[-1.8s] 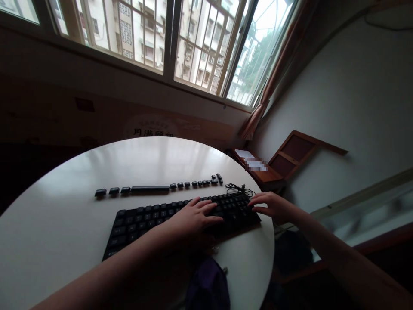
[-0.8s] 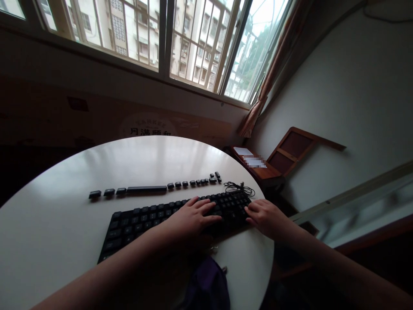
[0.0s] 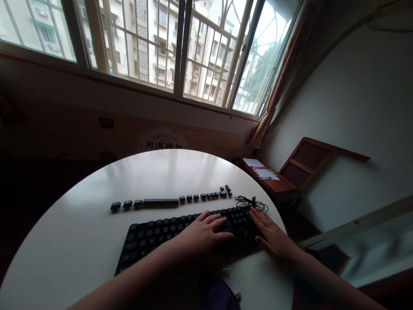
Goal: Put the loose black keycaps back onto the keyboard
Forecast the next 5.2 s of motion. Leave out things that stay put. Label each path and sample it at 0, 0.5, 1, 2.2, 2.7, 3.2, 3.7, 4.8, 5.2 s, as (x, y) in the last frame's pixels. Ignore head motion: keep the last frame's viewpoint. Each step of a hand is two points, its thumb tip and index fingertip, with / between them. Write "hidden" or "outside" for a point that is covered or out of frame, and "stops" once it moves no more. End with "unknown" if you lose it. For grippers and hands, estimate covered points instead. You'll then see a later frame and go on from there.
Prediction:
small black keycap: (222, 189) (222, 189) (222, 189) (265, 220) (264, 224) (265, 224) (263, 222) hidden hidden
right hand: (253, 240)/(250, 213) (245, 206)/(238, 197) (226, 189)/(222, 187) (270, 224)/(262, 221) (269, 228)/(262, 226) (272, 229)/(263, 225) (271, 232)/(261, 222) (233, 184)/(234, 185) (225, 186)/(227, 184)

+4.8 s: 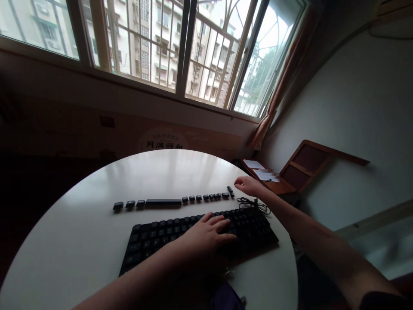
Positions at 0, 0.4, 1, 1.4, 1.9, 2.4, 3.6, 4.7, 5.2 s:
elongated black keycap: (230, 189) (229, 190) (235, 178) (280, 227) (276, 230) (273, 230) hidden hidden hidden
left hand: (227, 264)/(237, 240) (228, 266)/(237, 241) (225, 263)/(237, 239) (225, 261)/(237, 238) (225, 260)/(238, 237) (225, 261)/(238, 236) (219, 261)/(237, 238) (112, 190)/(108, 190) (119, 212)/(115, 200)
right hand: (235, 186)/(236, 186) (227, 187)/(228, 185) (235, 179)/(236, 179) (278, 224)/(282, 225) (273, 227)/(278, 229) (275, 229)/(273, 232) (278, 242)/(273, 227) (234, 217)/(228, 214) (241, 206)/(234, 205)

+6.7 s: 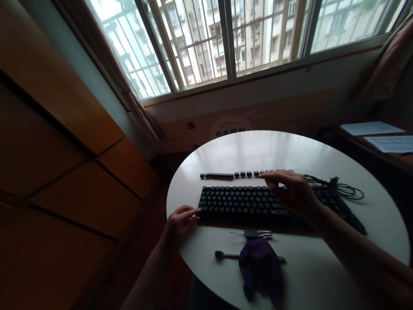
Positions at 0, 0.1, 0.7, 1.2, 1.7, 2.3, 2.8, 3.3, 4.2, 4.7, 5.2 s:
black modifier keycap: (202, 176) (202, 176) (202, 176) (202, 176) (202, 176) (202, 176) (202, 176) (202, 176) (202, 176) (192, 176) (203, 213)
left hand: (197, 217)/(200, 212) (197, 217)/(201, 210) (197, 217)/(202, 211) (197, 217)/(203, 209) (194, 217)/(198, 211) (196, 217)/(201, 211) (196, 216)/(203, 211) (187, 222)/(202, 212) (198, 174)/(198, 169) (195, 178)/(195, 177) (199, 218)/(205, 211)

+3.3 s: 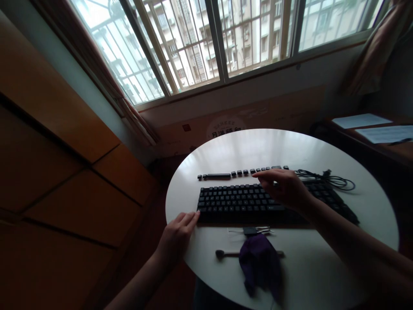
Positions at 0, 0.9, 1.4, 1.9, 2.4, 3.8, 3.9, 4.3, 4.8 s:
black modifier keycap: (200, 177) (200, 177) (190, 178) (202, 214) (204, 212) hidden hidden hidden hidden
black modifier keycap: (205, 177) (205, 177) (205, 177) (205, 177) (205, 177) (205, 177) (205, 175) (201, 176) (209, 212)
left hand: (186, 225)/(201, 214) (195, 176)/(195, 172) (192, 180)/(193, 180) (198, 219)/(203, 212) (200, 217)/(205, 210) (202, 176)/(202, 170) (205, 177)/(205, 170) (203, 178)/(204, 177) (204, 215)/(208, 210)

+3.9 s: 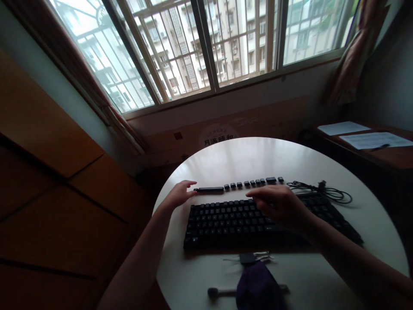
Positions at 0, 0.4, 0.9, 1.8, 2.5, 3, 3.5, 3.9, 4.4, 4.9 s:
black modifier keycap: (196, 190) (193, 191) (200, 240) (206, 240) hidden hidden hidden hidden hidden hidden
black spacebar keycap: (211, 190) (211, 190) (211, 190) (211, 190) (211, 190) (211, 190) (211, 190) (210, 189) (229, 227) (230, 240)
left hand: (196, 192)/(197, 184) (195, 193)/(196, 192) (195, 244)/(199, 237) (201, 245)/(208, 236) (201, 248)/(206, 237) (199, 251)/(204, 240) (204, 188)/(206, 187) (206, 191)/(207, 191) (215, 231)/(221, 222) (218, 241)/(224, 233)
right hand: (256, 200)/(247, 199) (256, 201)/(248, 201) (257, 203)/(247, 202) (257, 201)/(248, 199) (256, 201)/(247, 198) (255, 200)/(247, 197) (256, 197)/(248, 194) (257, 196)/(247, 194) (247, 223)/(239, 218) (251, 246)/(247, 245)

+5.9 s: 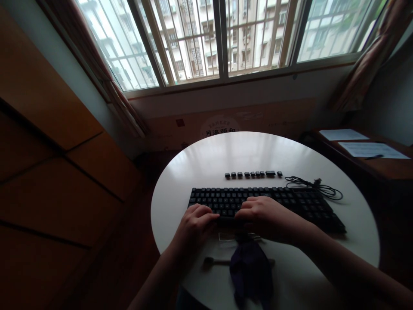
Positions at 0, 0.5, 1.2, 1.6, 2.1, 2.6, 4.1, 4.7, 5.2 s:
right hand: (245, 225)/(243, 226) (245, 222)/(245, 225) (245, 220)/(244, 224) (244, 222)/(246, 226) (243, 217)/(236, 217) (246, 221)/(236, 218) (241, 222)/(249, 230) (246, 218)/(249, 226) (245, 217)/(247, 223)

